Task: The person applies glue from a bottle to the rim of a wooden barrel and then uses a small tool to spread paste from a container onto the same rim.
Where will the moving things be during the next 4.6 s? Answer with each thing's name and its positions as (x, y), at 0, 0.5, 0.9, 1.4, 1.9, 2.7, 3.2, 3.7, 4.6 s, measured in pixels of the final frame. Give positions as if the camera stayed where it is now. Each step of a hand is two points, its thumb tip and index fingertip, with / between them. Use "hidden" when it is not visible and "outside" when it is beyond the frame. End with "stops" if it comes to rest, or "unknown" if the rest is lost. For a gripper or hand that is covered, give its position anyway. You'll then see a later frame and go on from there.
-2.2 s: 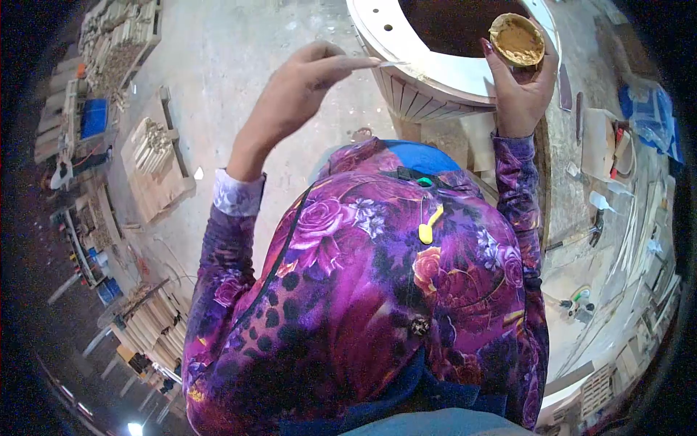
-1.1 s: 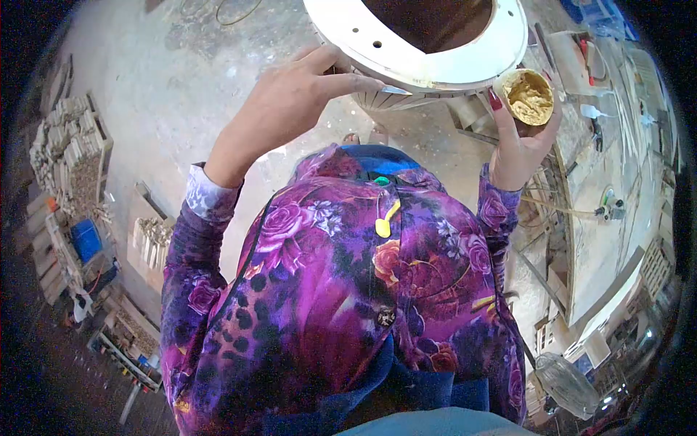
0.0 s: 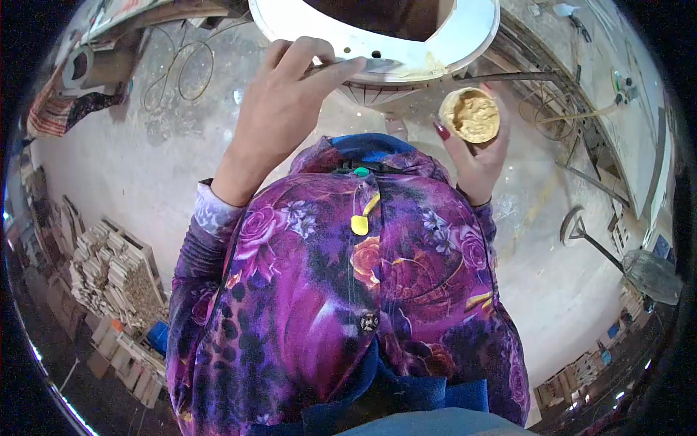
small metal knife: (362, 66) (385, 97) (384, 101) (364, 122) (380, 70) (380, 82) (367, 65) stops
small round cup of tan paste: (473, 116) (423, 117) (404, 118) (415, 119) (421, 108) (419, 105) (419, 106) stops
left hand: (319, 78)/(360, 63) (341, 96)/(377, 85) (356, 123)/(377, 116) (348, 122)/(355, 114) (342, 78)/(373, 66) (345, 85)/(371, 72) (342, 81)/(368, 68) (327, 78)/(355, 66) (331, 74)/(356, 61)
right hand: (450, 128)/(485, 88) (412, 140)/(420, 92) (400, 136)/(393, 93) (408, 139)/(411, 92) (408, 128)/(423, 85) (407, 125)/(420, 85) (402, 126)/(421, 86) stops

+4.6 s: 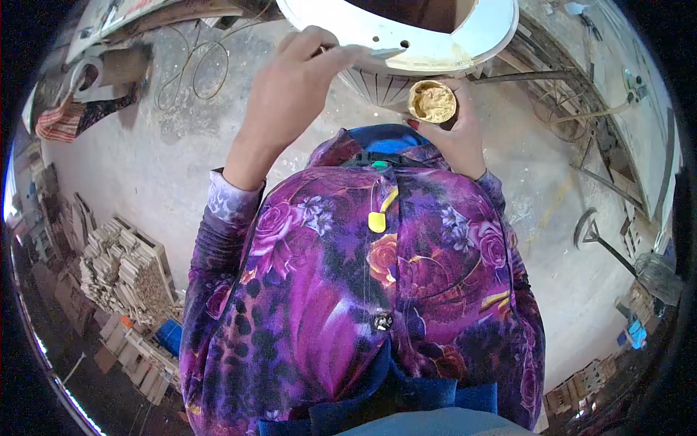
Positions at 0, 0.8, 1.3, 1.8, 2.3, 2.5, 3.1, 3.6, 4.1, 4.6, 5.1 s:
small metal knife: (370, 53) (379, 66) (405, 39) (403, 30) (474, 70) (508, 85) (522, 81) (509, 56) outside outside outside
small round cup of tan paste: (432, 102) (443, 103) (434, 96) (465, 110) (497, 131) (506, 134) (528, 143) (511, 118) (480, 87) (474, 82) (550, 78)
left hand: (335, 67)/(361, 53) (334, 67)/(368, 58) (387, 38)/(413, 34) (405, 29)/(416, 25) (476, 64)/(469, 70) (515, 84)/(507, 80) (530, 90)/(528, 76) (513, 69)/(511, 58) outside outside outside
right hand: (413, 123)/(432, 84) (421, 118)/(444, 86) (414, 109)/(447, 80) (436, 114)/(473, 92) (475, 141)/(501, 112) (485, 141)/(511, 118) (509, 146)/(531, 124) (491, 122)/(515, 101) (458, 92)/(483, 69) (457, 94)/(469, 63) (545, 88)/(547, 63)

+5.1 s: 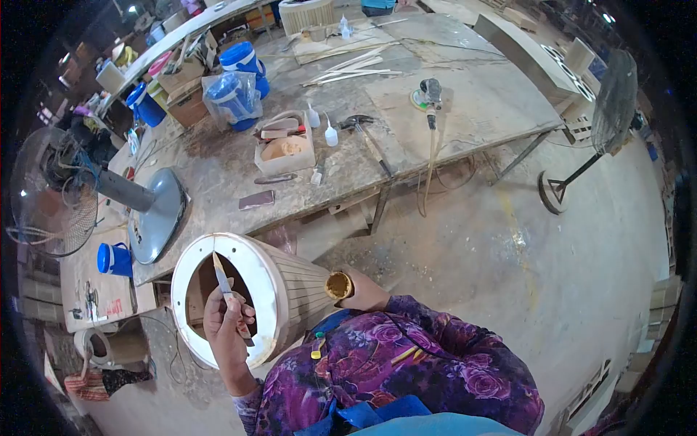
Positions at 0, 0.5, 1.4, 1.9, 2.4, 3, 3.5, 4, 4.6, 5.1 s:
small metal knife: (228, 293) (234, 286) (215, 326) (217, 371) (232, 356) (241, 358) (234, 356) (240, 354) (233, 353) (251, 343)
small round cup of tan paste: (339, 286) (330, 272) (315, 319) (299, 361) (287, 352) (288, 351) (289, 349) (295, 345) stops
left hand: (232, 298)/(228, 282) (241, 289)/(234, 273) (212, 332)/(216, 317) (216, 386)/(212, 374) (229, 367)/(228, 356) (229, 369)/(236, 358) (225, 367)/(232, 357) (227, 360)/(236, 353) (223, 360)/(231, 352) (237, 350)/(249, 343)
right hand: (337, 306)/(331, 272) (331, 291)/(323, 261) (317, 337)/(299, 309) (298, 378)/(285, 353) (289, 367)/(275, 342) (289, 367)/(277, 342) (286, 365)/(278, 338) (288, 358)/(289, 333) (286, 357)/(287, 332) (284, 358)/(292, 333)

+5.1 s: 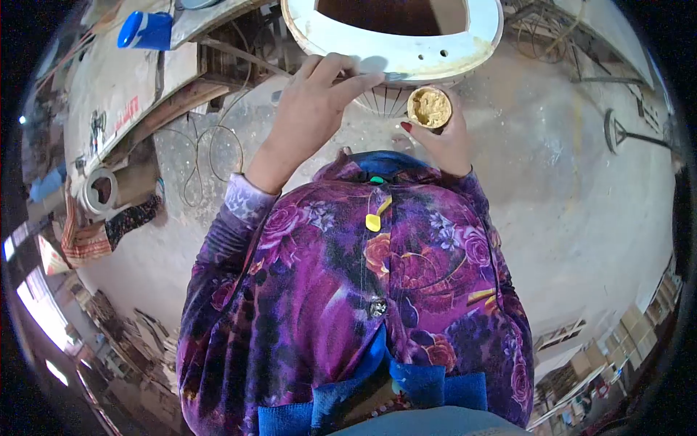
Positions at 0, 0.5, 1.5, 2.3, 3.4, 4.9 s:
small metal knife: (380, 78) (397, 71) (377, 119) (383, 67) (376, 72) (370, 75)
small round cup of tan paste: (429, 107) (428, 110) (410, 119) (414, 107) (421, 111) (424, 112)
left hand: (344, 91)/(375, 78) (370, 84)/(402, 75) (368, 120)/(376, 109) (350, 72)/(377, 63) (351, 81)/(369, 69) (344, 80)/(367, 71)
right hand: (403, 125)/(424, 91) (406, 127)/(427, 90) (401, 138)/(404, 92) (396, 127)/(412, 87) (400, 131)/(418, 90) (402, 131)/(420, 93)

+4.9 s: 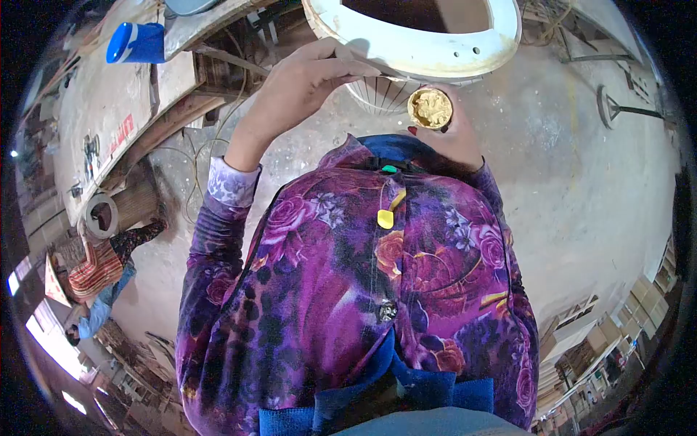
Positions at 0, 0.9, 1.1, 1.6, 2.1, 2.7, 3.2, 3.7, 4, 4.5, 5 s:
small metal knife: (377, 74) (366, 55) (376, 68) (360, 56) (345, 44) (337, 50) (334, 42) (327, 40) (326, 36) (367, 66) (377, 75)
small round cup of tan paste: (430, 108) (438, 113) (437, 113) (439, 113) (440, 117) (443, 119) (444, 120) (443, 122) (444, 122) (446, 120) (440, 118)
left hand: (350, 81)/(374, 70) (340, 67)/(369, 59) (345, 69)/(372, 58) (334, 70)/(361, 58) (321, 60)/(348, 47) (306, 51)/(335, 40) (294, 54)/(323, 40) (303, 49)/(327, 32) (316, 49)/(328, 32) (332, 72)/(357, 61) (340, 80)/(367, 70)
right hand: (410, 129)/(424, 89) (417, 134)/(433, 91) (417, 133)/(432, 93) (417, 132)/(432, 93) (418, 135)/(434, 97) (420, 135)/(437, 99) (422, 138)/(438, 99) (423, 139)/(438, 99) (427, 140)/(438, 99) (428, 139)/(440, 97) (421, 137)/(435, 97)

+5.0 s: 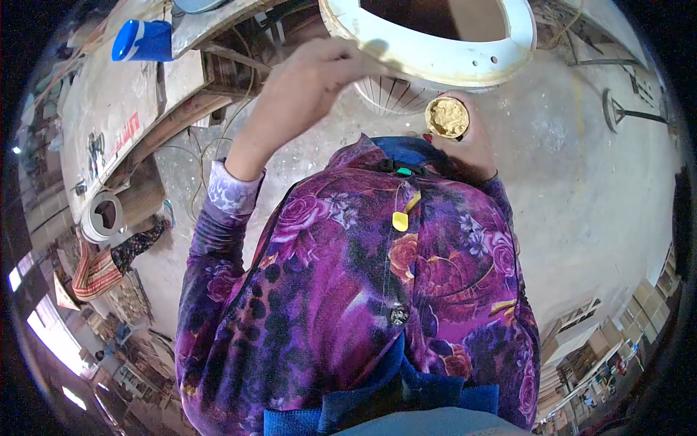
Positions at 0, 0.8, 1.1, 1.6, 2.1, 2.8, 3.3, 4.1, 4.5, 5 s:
small metal knife: (383, 72) (385, 83) (386, 82) (406, 68) (437, 86) (393, 45) (421, 67) (440, 66) (449, 67) (415, 63)
small round cup of tan paste: (446, 118) (439, 115) (440, 114) (443, 117) (453, 118) (442, 111) (462, 75) (481, 62) (480, 61) (485, 59)
left hand: (345, 76)/(372, 67) (342, 93)/(371, 79) (349, 90)/(377, 73) (378, 84)/(411, 70) (414, 87)/(437, 73) (387, 61)/(392, 39) (416, 83)/(415, 60) (430, 87)/(431, 65) (447, 95)/(448, 68) (415, 99)/(418, 63)
right hand: (427, 136)/(441, 96) (419, 135)/(432, 95) (421, 135)/(434, 92) (427, 136)/(439, 94) (442, 139)/(450, 97) (437, 131)/(440, 94) (464, 97)/(451, 59) (487, 82)/(467, 52) (488, 82)/(465, 52) (491, 79)/(472, 49)

